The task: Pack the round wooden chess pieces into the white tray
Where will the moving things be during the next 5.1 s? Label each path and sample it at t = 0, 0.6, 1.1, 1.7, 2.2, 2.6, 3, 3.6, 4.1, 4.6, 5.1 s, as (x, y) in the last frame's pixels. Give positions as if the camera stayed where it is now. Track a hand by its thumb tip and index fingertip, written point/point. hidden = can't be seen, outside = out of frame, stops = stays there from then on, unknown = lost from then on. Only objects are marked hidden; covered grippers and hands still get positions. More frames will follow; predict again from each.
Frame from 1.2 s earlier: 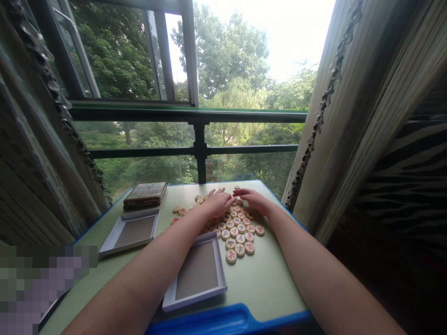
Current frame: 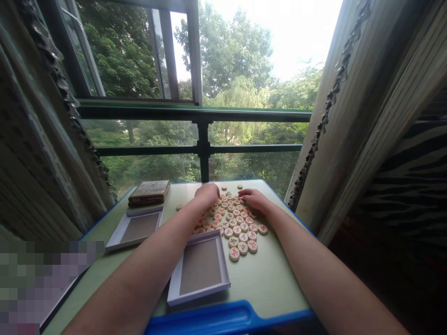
left hand: (216, 199)/(219, 198) (221, 203)/(220, 202) (220, 197)/(217, 200) (218, 196)/(215, 199) (215, 199)/(216, 201) (216, 197)/(220, 193) (213, 197)/(220, 190) (208, 197)/(215, 191) (211, 199)/(217, 194) (210, 197)/(214, 189) (211, 195)/(212, 188)
right hand: (244, 199)/(237, 195) (243, 199)/(236, 195) (243, 199)/(237, 195) (242, 199)/(237, 195) (241, 199)/(236, 195) (242, 199)/(237, 195) (242, 199)/(236, 195) (241, 198)/(237, 194) (242, 198)/(237, 195) (241, 197)/(237, 193) (220, 191)/(216, 189)

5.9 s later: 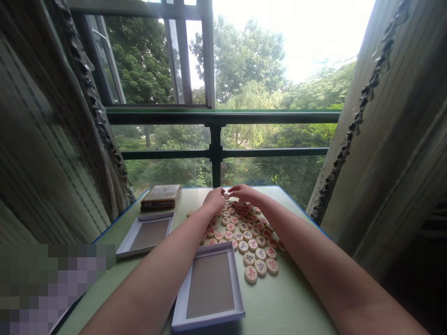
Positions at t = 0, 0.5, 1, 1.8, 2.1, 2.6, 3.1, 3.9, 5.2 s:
left hand: (224, 197)/(225, 193) (224, 199)/(230, 193) (225, 201)/(232, 195) (227, 201)/(230, 195) (227, 201)/(231, 195) (225, 200)/(230, 194) (230, 197)/(231, 195) (229, 194)/(232, 198) (222, 205)/(219, 203)
right hand: (230, 196)/(227, 193) (231, 202)/(229, 202) (236, 201)/(231, 198) (232, 198)/(231, 201) (239, 191)/(233, 189) (237, 200)/(231, 194) (241, 199)/(232, 193) (235, 196)/(226, 192) (229, 201)/(221, 201)

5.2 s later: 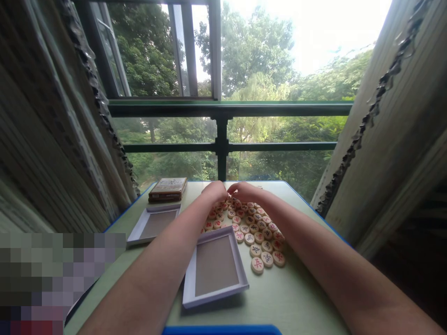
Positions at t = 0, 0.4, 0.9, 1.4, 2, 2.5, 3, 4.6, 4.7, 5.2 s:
left hand: (228, 199)/(224, 197) (224, 196)/(223, 192) (225, 195)/(226, 194) (224, 193)/(224, 194) (225, 195)/(226, 195) (228, 197)/(226, 193) (229, 198)/(225, 196) (220, 194)/(219, 196) (219, 193)/(219, 196) (221, 189)/(221, 192)

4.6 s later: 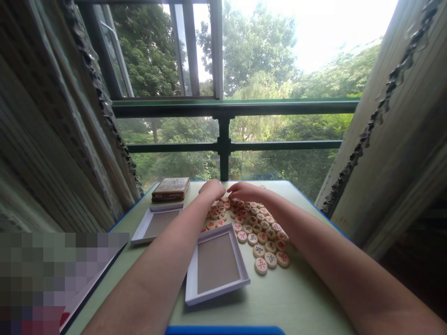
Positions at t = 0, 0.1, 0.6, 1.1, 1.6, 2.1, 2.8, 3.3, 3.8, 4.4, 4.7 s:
right hand: (231, 197)/(226, 194) (230, 195)/(226, 192) (231, 194)/(226, 189) (231, 197)/(225, 194) (230, 199)/(224, 195) (229, 193)/(222, 189) (229, 198)/(223, 196) (224, 201)/(222, 197) (228, 198)/(223, 197) (218, 204)/(215, 201) (220, 201)/(215, 200)

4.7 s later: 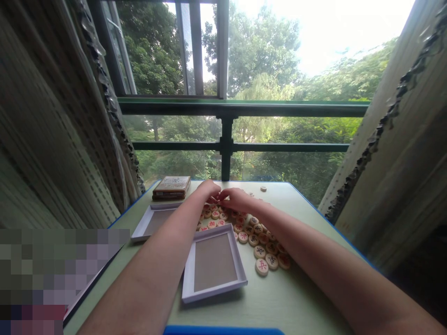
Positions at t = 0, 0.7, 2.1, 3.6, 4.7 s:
left hand: (220, 196)/(220, 197) (220, 194)/(220, 198) (201, 207)/(204, 202) (204, 195)/(202, 200) (230, 212)/(232, 213)
right hand: (222, 202)/(218, 200) (224, 200)/(220, 200) (217, 195)/(216, 197) (222, 228)/(224, 227) (262, 206)/(261, 208)

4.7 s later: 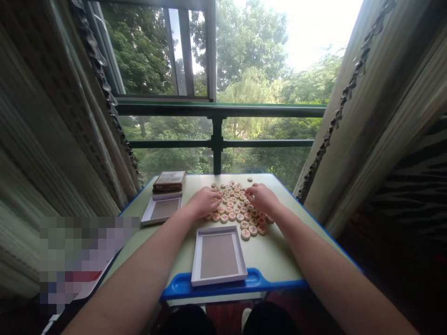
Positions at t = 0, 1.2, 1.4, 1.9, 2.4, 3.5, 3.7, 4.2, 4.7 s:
white shallow tray: (218, 255) (218, 255) (220, 253) (212, 247) stops
round wooden chess piece: hidden hidden (244, 202) (239, 205) (226, 221) (224, 238) (224, 234) (225, 231) (225, 227)
left hand: (222, 198)/(224, 199) (206, 225)/(203, 226) (214, 229)/(206, 228) (202, 230)/(200, 227) (205, 228)/(204, 226) stops
right hand: (247, 192)/(247, 194) (243, 202)/(242, 202) (243, 202)/(241, 202) (239, 203)/(240, 203) (225, 222)/(223, 221) (227, 237)/(224, 234) (227, 237)/(224, 235) (227, 234)/(221, 229) (226, 229)/(223, 229)

